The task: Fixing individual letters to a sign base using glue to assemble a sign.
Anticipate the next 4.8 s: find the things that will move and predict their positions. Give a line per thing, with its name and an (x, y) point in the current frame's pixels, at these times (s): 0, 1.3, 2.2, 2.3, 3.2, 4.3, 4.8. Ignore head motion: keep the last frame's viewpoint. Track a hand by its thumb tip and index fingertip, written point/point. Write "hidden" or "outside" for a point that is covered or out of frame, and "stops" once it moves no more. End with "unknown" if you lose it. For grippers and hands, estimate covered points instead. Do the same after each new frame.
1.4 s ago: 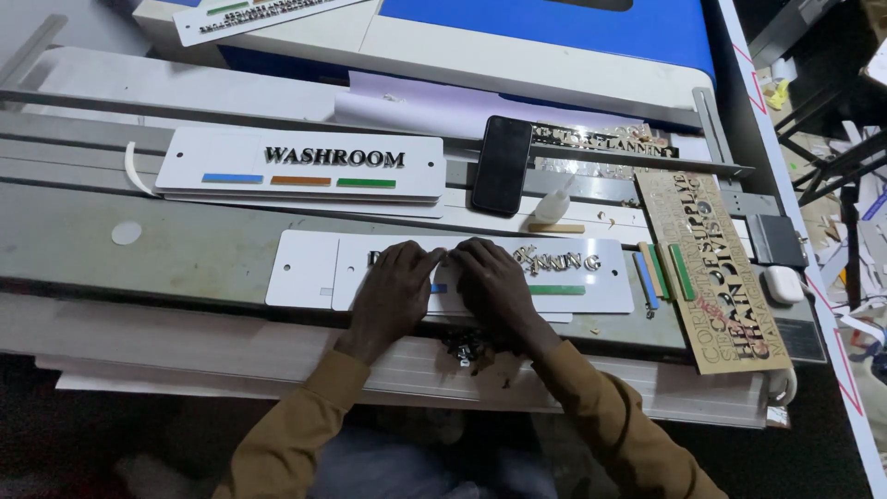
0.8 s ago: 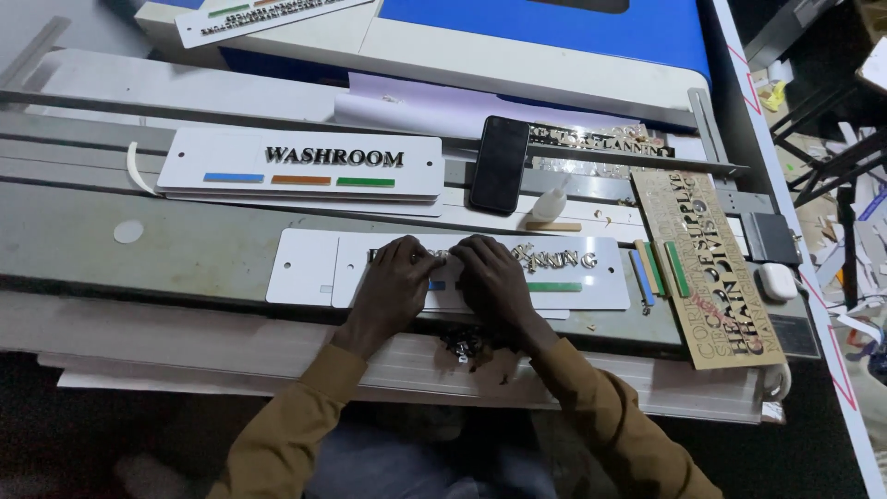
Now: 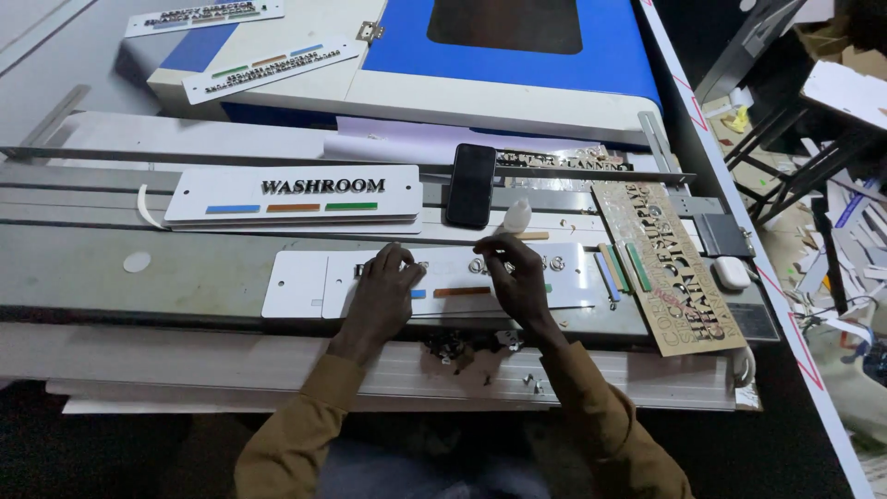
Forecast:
small translucent glue bottle: (517, 216) (512, 219) (489, 251) stops
gold letter O: (478, 265) (397, 245) (418, 265) stops
left hand: (403, 285)/(420, 277) (401, 249)/(400, 234) (422, 275)/(422, 264) stops
right hand: (487, 253)/(473, 247) (506, 223)/(517, 198) (485, 250)/(494, 236) (484, 250)/(492, 236) stops

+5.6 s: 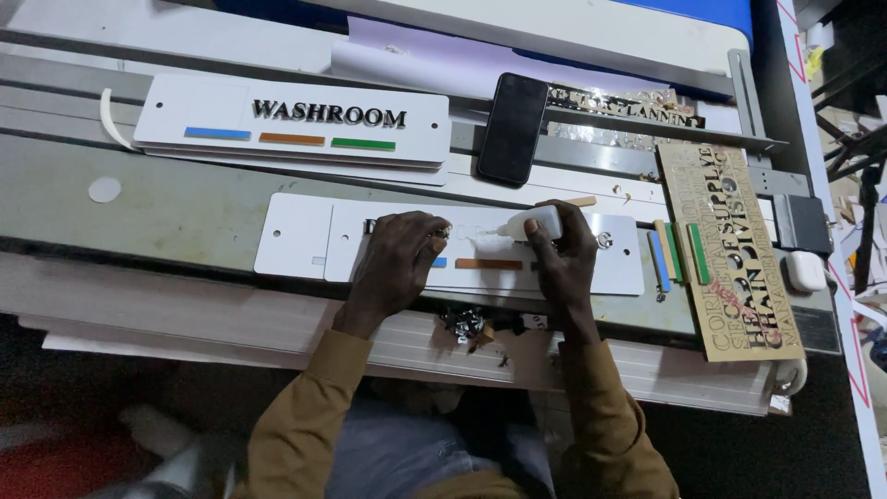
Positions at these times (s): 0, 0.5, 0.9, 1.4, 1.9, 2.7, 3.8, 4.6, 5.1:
small translucent glue bottle: (534, 225) (533, 222) (534, 219) (545, 214) (602, 214) (572, 179) stops
gold letter O: (443, 230) (445, 229) (444, 229) (442, 235) (438, 234) (428, 232) (458, 282) (490, 251) (471, 230)
thin gold letter I: hidden hidden hidden hidden hidden hidden hidden (412, 240) (444, 230)
left hand: (442, 243)/(446, 227) (444, 245)/(447, 228) (445, 242)/(447, 228) (443, 246)/(445, 229) (438, 243)/(440, 224) (434, 239)/(439, 220) (450, 284)/(454, 268) (410, 240)/(418, 237) (451, 232)/(452, 225)
right hand: (529, 221)/(540, 206) (528, 220)/(540, 203) (528, 219)/(540, 202) (543, 218)/(559, 202) (592, 217)/(611, 191) (567, 193)/(597, 146) (456, 296)/(459, 270) (493, 260)/(494, 242) (472, 242)/(471, 225)

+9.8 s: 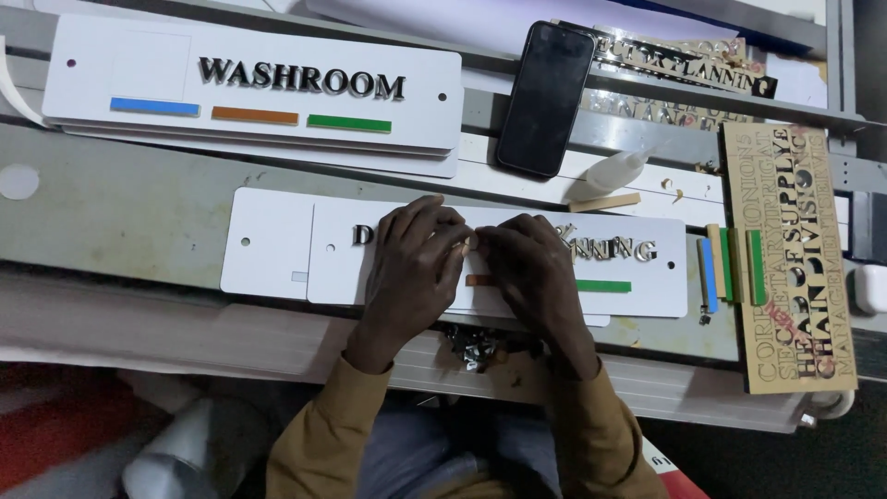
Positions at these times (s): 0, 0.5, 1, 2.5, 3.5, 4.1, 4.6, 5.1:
right hand: (487, 253)/(478, 234) (486, 260)/(479, 236) (487, 254)/(479, 237) (481, 259)/(486, 241) (495, 251)/(487, 240) (504, 256)/(488, 246) (501, 256)/(485, 247) (507, 260)/(484, 243)

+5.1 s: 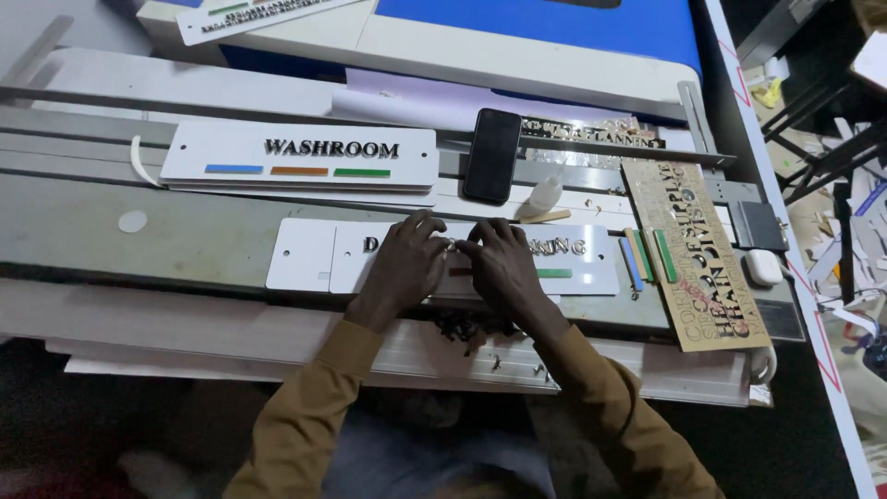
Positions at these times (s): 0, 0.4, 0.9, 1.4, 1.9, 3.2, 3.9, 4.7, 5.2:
small translucent glue bottle: (545, 195) (545, 195) (545, 195) (545, 195) (545, 195) (535, 232) (523, 237) stops
gold letter R: hidden hidden hidden (512, 249) (505, 238) (408, 214) (418, 226) stops
left hand: (444, 256)/(446, 249) (441, 256)/(448, 245) (432, 260)/(447, 249) (444, 258)/(450, 236) (501, 253)/(510, 234) (410, 224)/(406, 207) (426, 231)/(422, 224) stops
right hand: (479, 263)/(460, 251) (478, 266)/(457, 255) (473, 264)/(457, 258) (526, 256)/(516, 243) (559, 222)/(577, 189) (528, 231)/(536, 216) (513, 238)/(522, 225) stops

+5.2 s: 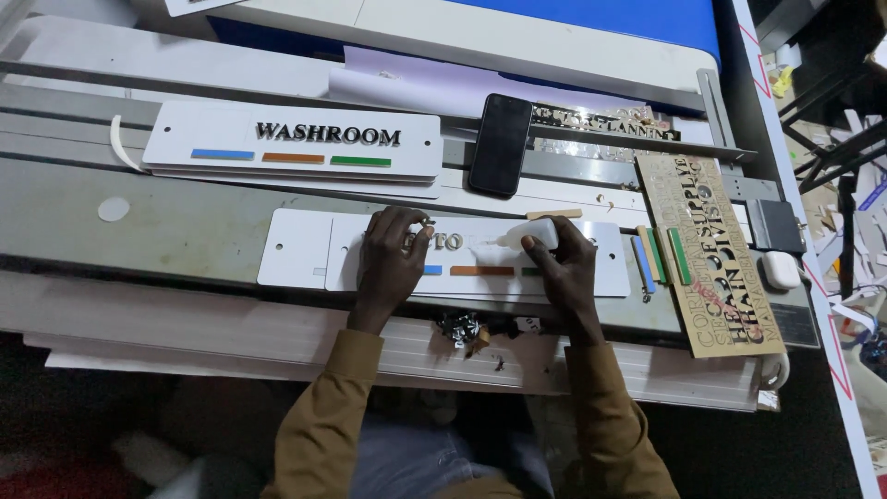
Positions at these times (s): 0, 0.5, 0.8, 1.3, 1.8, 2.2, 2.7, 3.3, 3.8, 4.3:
small translucent glue bottle: (532, 234) (530, 233) (531, 232) (537, 233) (540, 234) (538, 233) (539, 231) (586, 219) (566, 189) (554, 196)
left hand: (430, 226)/(427, 222) (431, 227)/(426, 221) (430, 227)/(428, 221) (431, 227)/(429, 221) (431, 226)/(429, 222) (431, 227)/(429, 222) (431, 227)/(429, 222) (432, 231)/(429, 224) (434, 235)/(432, 228) (444, 245)/(439, 214)
right hand: (523, 238)/(531, 224) (523, 235)/(530, 221) (522, 236)/(531, 222) (528, 235)/(534, 223) (532, 234)/(539, 225) (530, 233)/(539, 222) (531, 231)/(540, 219) (568, 221)/(595, 197) (551, 196)/(564, 171) (549, 238)/(549, 223)

